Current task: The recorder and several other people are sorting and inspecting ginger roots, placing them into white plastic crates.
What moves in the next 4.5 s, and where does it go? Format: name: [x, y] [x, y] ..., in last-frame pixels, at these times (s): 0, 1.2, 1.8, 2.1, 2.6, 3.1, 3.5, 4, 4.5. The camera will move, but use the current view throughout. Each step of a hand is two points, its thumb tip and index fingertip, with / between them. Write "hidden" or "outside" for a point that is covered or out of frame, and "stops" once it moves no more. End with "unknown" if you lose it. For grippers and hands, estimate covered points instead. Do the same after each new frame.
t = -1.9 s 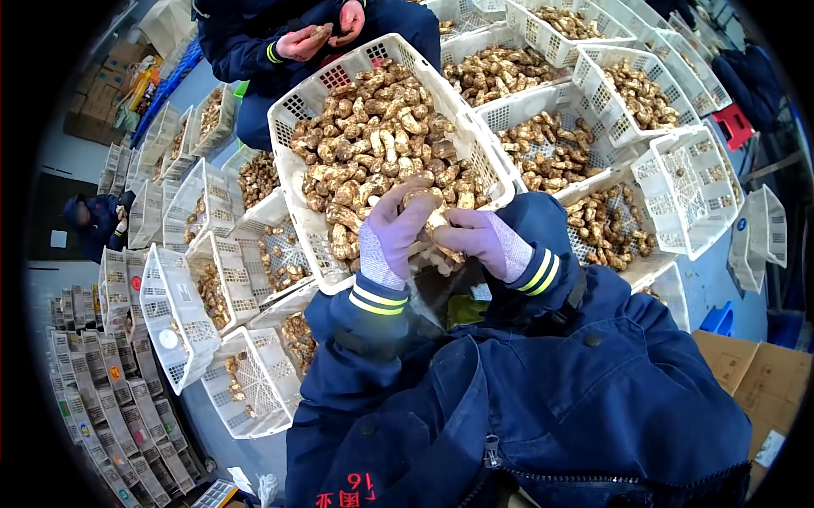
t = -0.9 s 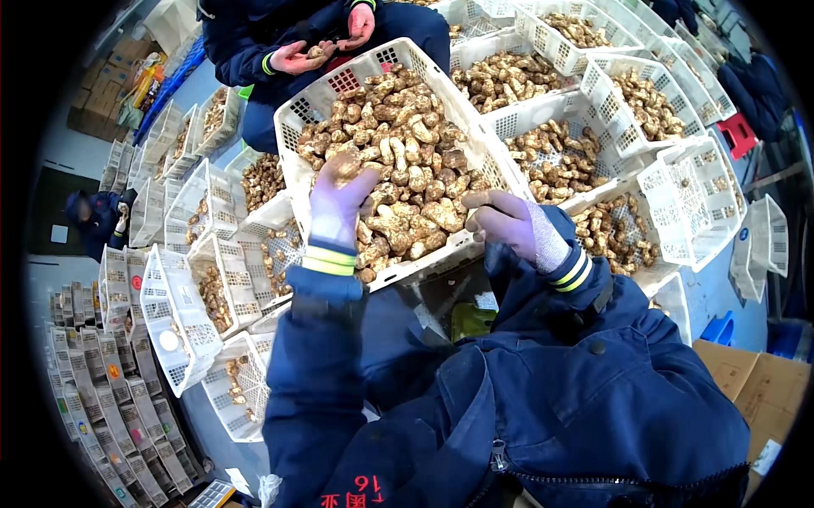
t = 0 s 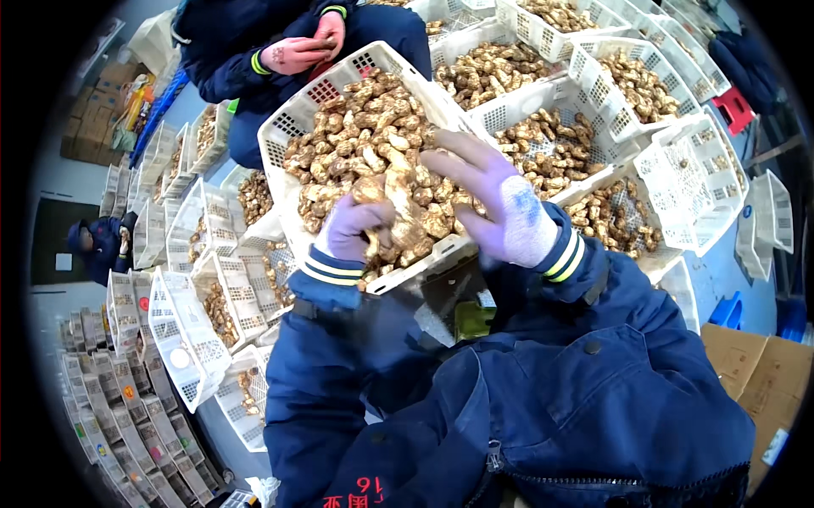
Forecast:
long-stemmed mushroom: [371, 206] [413, 190] [446, 191] [474, 166] [477, 168] [466, 182] hidden hidden hidden
small brown mushroom: hidden hidden hidden hidden hidden [381, 173] [297, 278] hidden hidden
left hand: [384, 205]/[397, 203] [347, 186]/[405, 169] [307, 236]/[337, 216] [313, 235]/[309, 216] [372, 164]/[369, 146] [406, 177]/[399, 164] [273, 270]/[283, 262] [259, 234]/[272, 217] [386, 130]/[375, 108]
right hand: [467, 206]/[433, 162] [485, 146]/[474, 120] [471, 211]/[459, 207] [504, 202]/[489, 186] [503, 192]/[489, 184] [478, 195]/[463, 183] [458, 211]/[445, 187] [475, 190]/[467, 163] [485, 192]/[476, 162]

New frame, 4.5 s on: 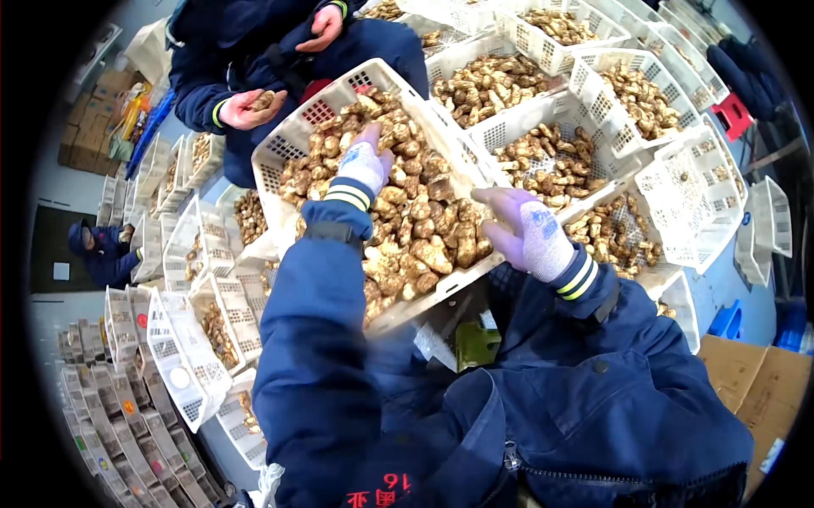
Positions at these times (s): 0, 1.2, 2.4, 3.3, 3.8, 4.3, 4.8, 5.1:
mottled tan mushroom: hidden [427, 232] [315, 302] hidden hidden hidden hidden hidden
slender tan mushroom: hidden hidden hidden hidden [310, 243] [212, 235] hidden hidden
left hand: [389, 152]/[378, 128] [415, 276]/[448, 278] [291, 296]/[311, 286] [349, 217]/[339, 211] [285, 237]/[302, 217] [206, 230]/[226, 225] [358, 208]/[361, 198] [346, 217]/[345, 209]
right hand: [493, 226]/[485, 193] [444, 258]/[429, 242] [456, 251]/[451, 214] [489, 232]/[481, 205] [462, 252]/[453, 222] [468, 244]/[460, 214] [475, 245]/[465, 221] [477, 247]/[469, 217]

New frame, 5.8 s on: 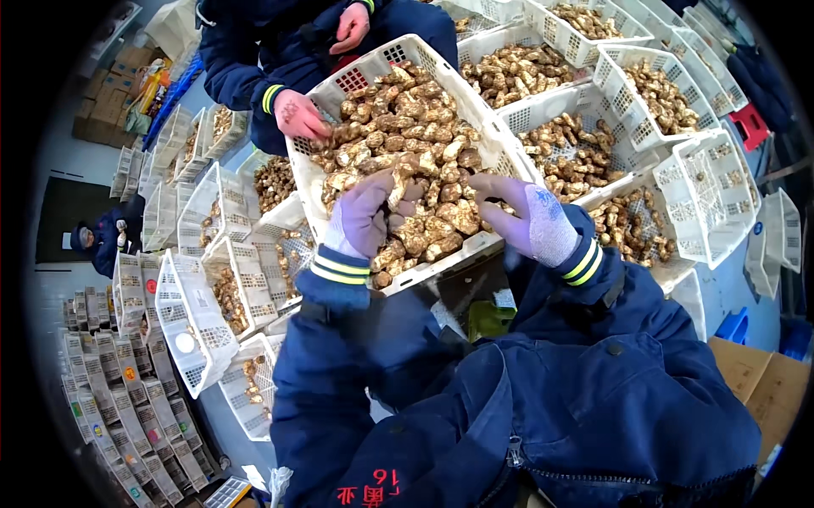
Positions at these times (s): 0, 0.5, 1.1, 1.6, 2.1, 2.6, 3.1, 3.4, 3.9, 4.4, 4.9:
pale-stemmed mushroom: [399, 184] [455, 205] [463, 208] hidden hidden hidden hidden hidden hidden hidden hidden
mottled mushroom with white tip: hidden hidden hidden hidden [425, 159] [453, 212] [465, 227] [448, 216] [454, 222] [454, 225] [461, 223]
left hand: [377, 178]/[400, 168] [435, 225]/[462, 237] [467, 262]/[471, 245] [298, 201]/[328, 187] [421, 171]/[420, 157] [414, 221]/[424, 201] [428, 234]/[459, 233] [441, 237]/[433, 214] [429, 231]/[443, 216] [418, 225]/[444, 224] [434, 230]/[449, 235]
right hand: [489, 209]/[478, 183] [475, 244]/[467, 224] [472, 220]/[457, 209] [509, 184]/[498, 160] [515, 185]/[499, 165] [467, 224]/[451, 199] [490, 235]/[446, 199] [471, 217]/[453, 181] [473, 205]/[463, 193] [467, 226]/[451, 203] [467, 220]/[463, 204]

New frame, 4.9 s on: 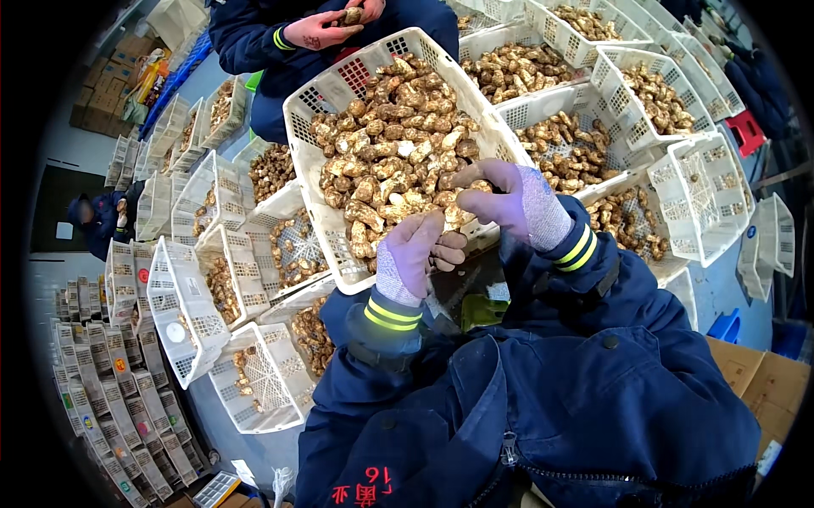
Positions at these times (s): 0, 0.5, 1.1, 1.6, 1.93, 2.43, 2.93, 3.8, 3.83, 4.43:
mottled mushroom with white tip: [460, 207] [460, 206] [462, 206] [470, 206] [458, 207] [451, 224] [315, 258] hidden hidden hidden
left hand: [433, 214]/[448, 220] [434, 210]/[447, 215] [446, 222]/[441, 204] [424, 223]/[429, 203] [427, 219]/[450, 213] [438, 225]/[462, 228] [311, 270]/[321, 255] [284, 279]/[298, 262] [287, 277]/[301, 260] [275, 352]/[270, 352]
right hand: [467, 203]/[463, 189] [470, 200]/[465, 185] [472, 205]/[464, 191] [490, 210]/[456, 165] [477, 201]/[454, 165] [476, 186]/[462, 169] [491, 194]/[483, 185] [493, 188]/[484, 181] [493, 188]/[484, 180] [516, 176]/[509, 170]

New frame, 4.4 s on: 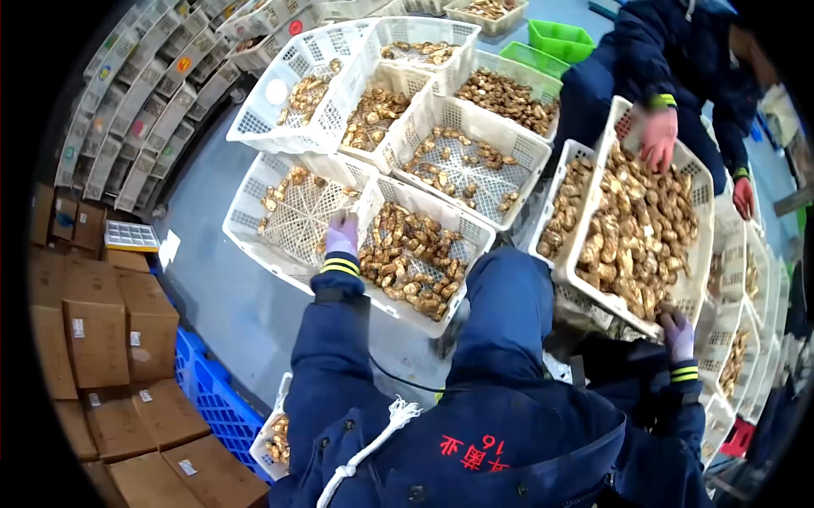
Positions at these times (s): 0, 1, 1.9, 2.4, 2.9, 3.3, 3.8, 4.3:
stubby mushroom: hidden hidden [316, 189] [373, 163] [618, 243] [659, 267] [656, 255] [569, 101]
left hand: [364, 209]/[353, 203] [344, 195]/[339, 179] [338, 192]/[329, 188] [349, 172]/[365, 155] [593, 218]/[605, 226] [654, 286]/[660, 249] [662, 267]/[660, 235] [567, 90]/[561, 108]
right hand: [668, 319]/[666, 310] [694, 333]/[691, 329] [689, 333]/[687, 328] [677, 305]/[682, 292] [628, 266]/[621, 243] [670, 289]/[657, 278] [667, 309]/[671, 293] [653, 311]/[658, 297]

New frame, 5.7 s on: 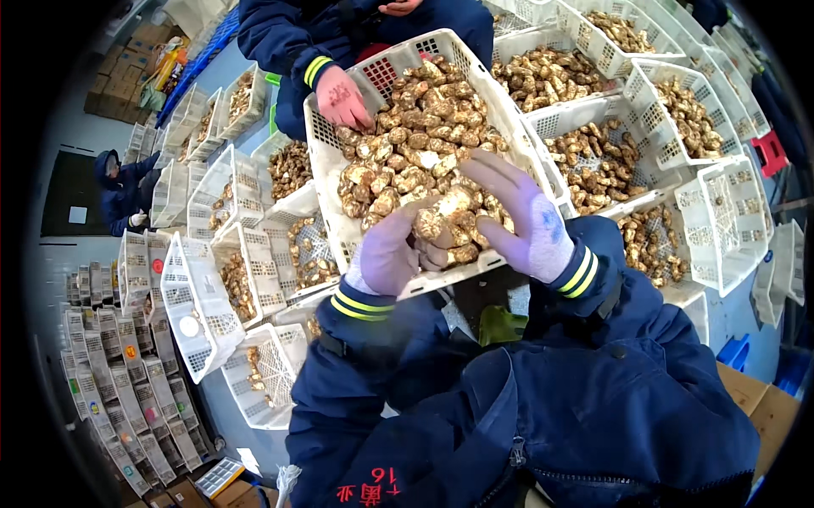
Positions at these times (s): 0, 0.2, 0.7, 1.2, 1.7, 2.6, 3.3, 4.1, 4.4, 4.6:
thick brown mushroom: [440, 213] [446, 223] [438, 227] [466, 217] [618, 182] hidden hidden hidden hidden hidden
large tan mushroom: hidden hidden hidden hidden hidden [450, 226] [460, 217] [477, 243] [462, 231] [455, 227]
left hand: [396, 206]/[428, 199] [392, 220]/[422, 213] [443, 232]/[442, 206] [430, 218]/[440, 206] [439, 176]/[430, 159] [446, 214]/[467, 208] [475, 243]/[455, 226] [428, 214]/[450, 191] [444, 210]/[447, 192] [432, 216]/[432, 196]
right hand: [491, 219]/[474, 170] [474, 238]/[457, 213] [475, 246]/[467, 273] [475, 241]/[471, 225] [629, 202]/[624, 182] [501, 213]/[485, 178] [497, 241]/[476, 230] [492, 252]/[467, 248] [487, 237]/[467, 239] [476, 249]/[467, 247]

